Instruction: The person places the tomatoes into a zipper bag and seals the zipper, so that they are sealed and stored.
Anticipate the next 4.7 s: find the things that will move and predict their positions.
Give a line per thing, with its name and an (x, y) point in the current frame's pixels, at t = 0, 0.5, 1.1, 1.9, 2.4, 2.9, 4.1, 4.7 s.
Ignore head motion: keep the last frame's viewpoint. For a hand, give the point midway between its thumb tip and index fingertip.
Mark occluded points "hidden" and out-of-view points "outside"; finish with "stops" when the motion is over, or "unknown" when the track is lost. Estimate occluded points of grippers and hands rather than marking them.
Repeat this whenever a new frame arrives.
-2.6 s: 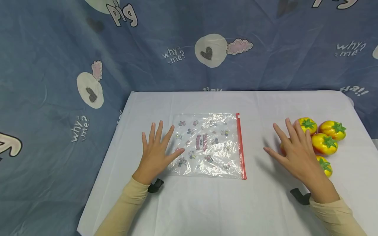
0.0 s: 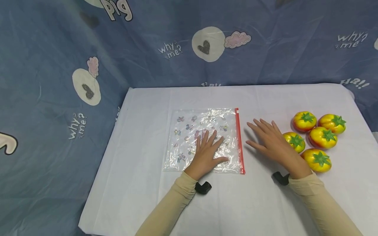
right hand: (241, 134) (240, 133) (238, 131) (234, 125) (232, 122) stops

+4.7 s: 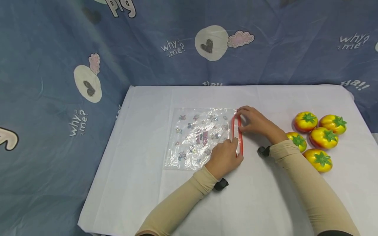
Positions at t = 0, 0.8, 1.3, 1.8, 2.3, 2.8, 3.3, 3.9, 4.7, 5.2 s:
yellow-red tomato: (296, 142) (296, 142) (296, 142) (296, 142) (296, 142) (296, 142) (293, 140) (291, 140) (281, 135) (265, 130)
left hand: (230, 149) (224, 141) (221, 140) stops
right hand: (232, 122) (230, 121) (229, 121) (230, 120) (251, 124) (277, 132) (286, 138) (282, 139) (276, 137) (260, 131)

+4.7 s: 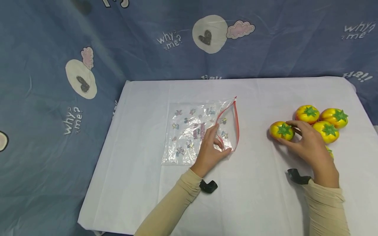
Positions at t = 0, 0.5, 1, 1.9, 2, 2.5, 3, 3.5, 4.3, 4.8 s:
yellow-red tomato: (282, 131) (266, 126) (248, 123) (232, 125) (230, 125) (229, 125) (226, 125) (224, 125) (216, 123) (210, 122)
right hand: (276, 132) (260, 127) (242, 124) (227, 126) (225, 126) (228, 125) (223, 126) (224, 127) (218, 125) (215, 124)

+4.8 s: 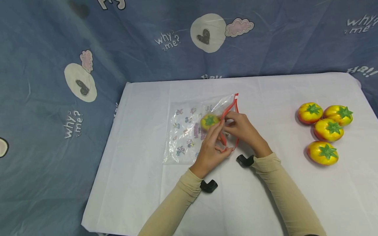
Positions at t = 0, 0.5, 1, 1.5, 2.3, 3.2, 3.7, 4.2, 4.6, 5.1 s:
right hand: (215, 124) (212, 122) (214, 125) (220, 128) (234, 133) (270, 134) (301, 140) (325, 148) (317, 152) (318, 153)

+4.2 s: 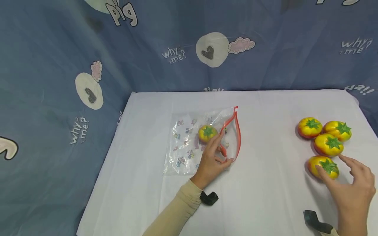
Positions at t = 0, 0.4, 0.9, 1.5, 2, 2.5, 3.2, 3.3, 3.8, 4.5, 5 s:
yellow-red tomato: (323, 168) (324, 170) (321, 167) (312, 163) (298, 160) (281, 154) (256, 147) (253, 146) (242, 144) (234, 142) (230, 141)
right hand: (325, 160) (318, 165) (319, 166) (309, 162) (294, 158) (277, 153) (253, 149) (250, 148) (239, 145) (230, 143) (225, 141)

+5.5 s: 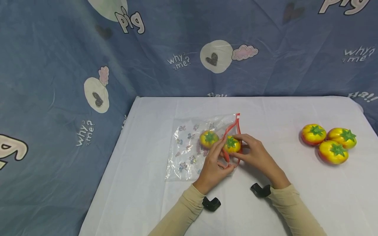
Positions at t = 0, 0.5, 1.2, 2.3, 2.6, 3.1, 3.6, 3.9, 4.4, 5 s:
yellow-red tomato: (232, 145) (231, 144) (226, 143) stops
right hand: (227, 146) (231, 145) (228, 145) (227, 146) (232, 143) (249, 134) (275, 125) (291, 123) (305, 124) (306, 129)

